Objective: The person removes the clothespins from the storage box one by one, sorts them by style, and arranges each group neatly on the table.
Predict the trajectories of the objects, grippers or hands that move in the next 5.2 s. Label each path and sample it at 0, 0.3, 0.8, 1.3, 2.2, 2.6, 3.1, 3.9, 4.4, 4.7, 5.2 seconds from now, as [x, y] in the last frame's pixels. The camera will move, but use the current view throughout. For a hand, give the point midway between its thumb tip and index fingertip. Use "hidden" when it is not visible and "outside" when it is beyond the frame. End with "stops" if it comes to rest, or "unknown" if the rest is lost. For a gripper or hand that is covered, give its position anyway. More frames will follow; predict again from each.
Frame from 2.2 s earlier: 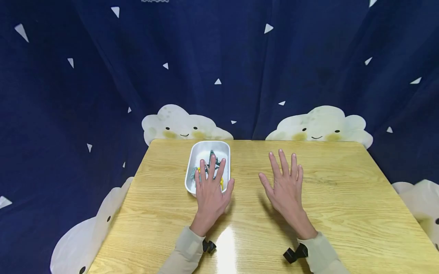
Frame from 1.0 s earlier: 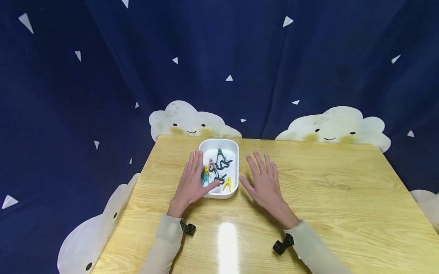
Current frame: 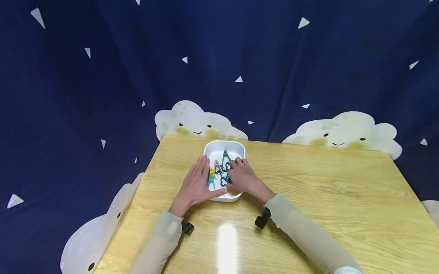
dark green cloud-shaped clip: [225, 180] [222, 177] [220, 178] [219, 178] [220, 179] [221, 174] [228, 164] [242, 156] [255, 151] [259, 154] [263, 157]
right hand: [232, 183] [229, 183] [230, 182] [225, 181] [225, 183] [223, 178] [230, 167] [244, 159] [257, 155] [261, 157] [264, 160]

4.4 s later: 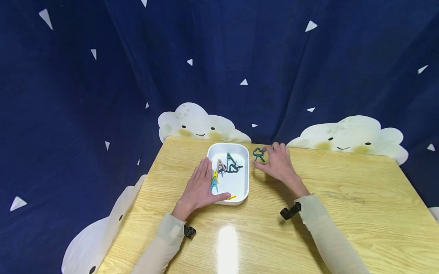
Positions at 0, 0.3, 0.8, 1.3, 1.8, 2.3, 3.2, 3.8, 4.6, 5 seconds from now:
dark green cloud-shaped clip: [259, 155] [263, 158] [266, 161] stops
right hand: [260, 158] [265, 160] [268, 163] [268, 163] [268, 163] [261, 159] [234, 167] [226, 171] [227, 175] [227, 177]

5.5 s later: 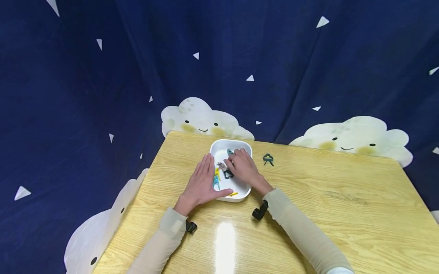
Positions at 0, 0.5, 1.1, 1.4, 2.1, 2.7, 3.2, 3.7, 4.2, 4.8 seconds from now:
dark green cloud-shaped clip: [228, 174] [229, 172] [229, 173] [229, 174] [228, 175] [228, 172] [232, 166] [240, 162] [248, 160] [265, 159]
right hand: [229, 163] [233, 172] [234, 178] [234, 178] [233, 178] [231, 172] [235, 166] [243, 162] [253, 160] [265, 160]

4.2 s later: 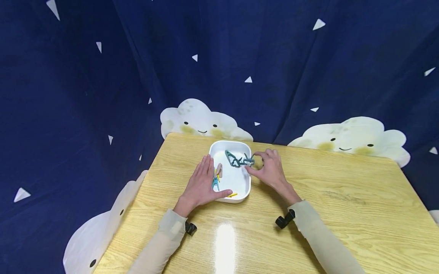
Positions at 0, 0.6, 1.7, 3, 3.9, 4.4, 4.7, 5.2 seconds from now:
dark green cloud-shaped clip: [247, 161] [264, 160] [278, 161] stops
dark green cloud-shaped clip: [236, 163] [236, 163] [236, 163] [236, 163] [236, 163] [235, 163] [235, 165] [231, 172]
right hand: [252, 161] [264, 160] [281, 162] [281, 160] [240, 159] [238, 167] [239, 170] [233, 176]

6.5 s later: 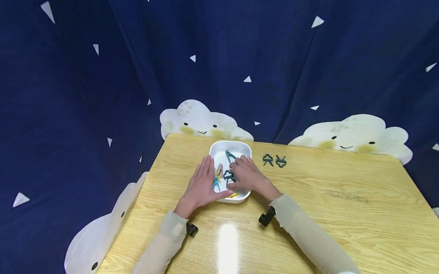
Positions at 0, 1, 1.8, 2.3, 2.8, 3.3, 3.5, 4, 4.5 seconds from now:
dark green cloud-shaped clip: [229, 176] [230, 176] [229, 172] [232, 169] [238, 163] [248, 158] [252, 157] [263, 158] [276, 160]
right hand: [232, 180] [232, 178] [232, 176] [234, 173] [240, 167] [250, 162] [254, 161] [266, 161] [278, 163]

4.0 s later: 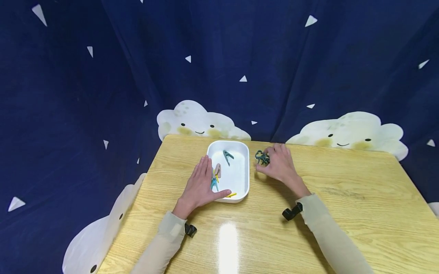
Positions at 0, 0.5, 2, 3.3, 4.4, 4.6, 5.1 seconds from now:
dark green cloud-shaped clip: [261, 157] [273, 158] [291, 161] stops
right hand: [263, 160] [276, 162] [293, 163] [288, 160] [250, 161] [240, 165] [221, 177]

